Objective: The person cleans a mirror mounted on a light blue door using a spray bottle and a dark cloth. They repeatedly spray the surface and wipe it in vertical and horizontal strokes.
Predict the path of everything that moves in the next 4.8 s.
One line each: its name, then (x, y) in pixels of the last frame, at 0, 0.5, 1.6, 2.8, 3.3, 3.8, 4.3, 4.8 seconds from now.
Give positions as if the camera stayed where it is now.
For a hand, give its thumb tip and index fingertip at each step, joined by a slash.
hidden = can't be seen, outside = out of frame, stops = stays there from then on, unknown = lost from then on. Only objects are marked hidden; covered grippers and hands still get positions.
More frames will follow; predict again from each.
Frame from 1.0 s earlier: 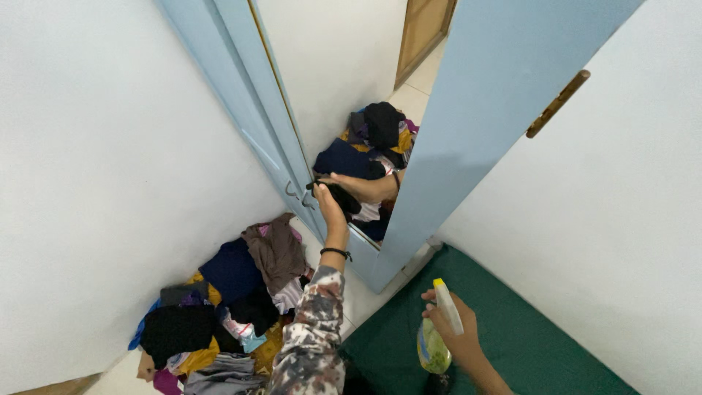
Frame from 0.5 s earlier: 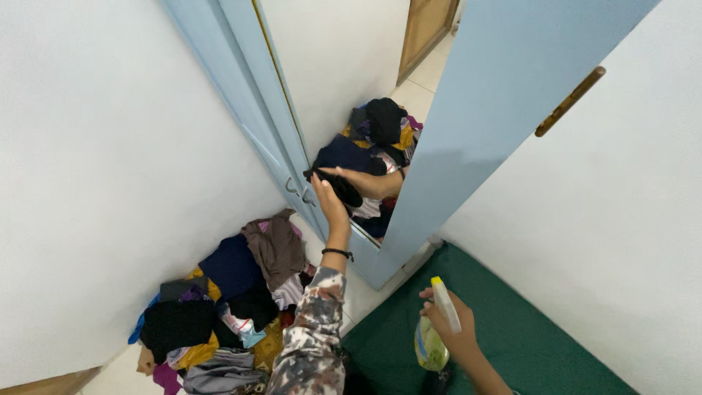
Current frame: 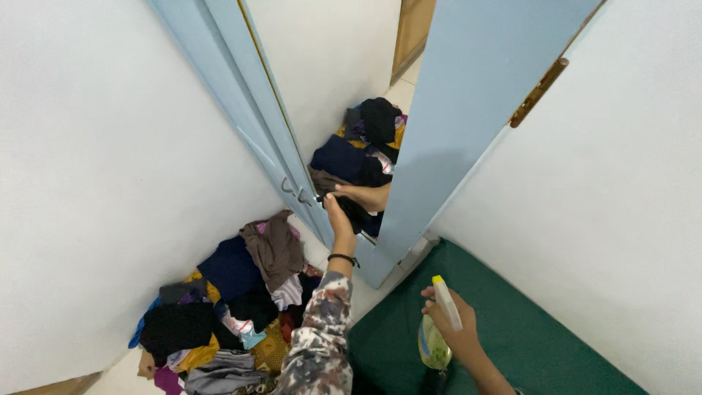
dark cleaning cloth: (351, 212) (369, 204) (367, 224) (381, 199) (371, 177) (390, 161) (391, 163) (393, 156)
spray bottle with yellow nozzle: (438, 331) (443, 327) (441, 305) (436, 305) (444, 328) (438, 338) (440, 315) (436, 295)
light blue mirrored wardrobe door: (386, 115) (388, 123) (370, 147) (438, 185) stops
left hand: (327, 195)/(332, 190) (347, 194)/(341, 182) (348, 207)/(359, 200) (393, 213)/(373, 186) (390, 198)/(360, 168) (414, 195)/(387, 158) (421, 207)/(393, 168) (416, 198)/(390, 156)
right hand: (430, 303)/(428, 290) (434, 302)/(432, 287) (428, 286)/(423, 268) (426, 281)/(425, 265) (442, 301)/(442, 286) (434, 311)/(434, 296) (434, 289)/(432, 273) (426, 272)/(422, 256)

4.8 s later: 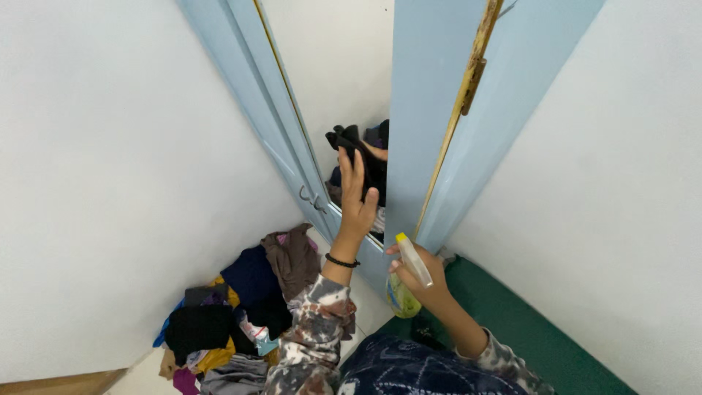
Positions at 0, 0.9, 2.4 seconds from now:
dark cleaning cloth: (356, 150) (346, 171) (343, 187)
left hand: (376, 188)/(357, 151) (351, 183)/(335, 160) (350, 192)/(333, 172)

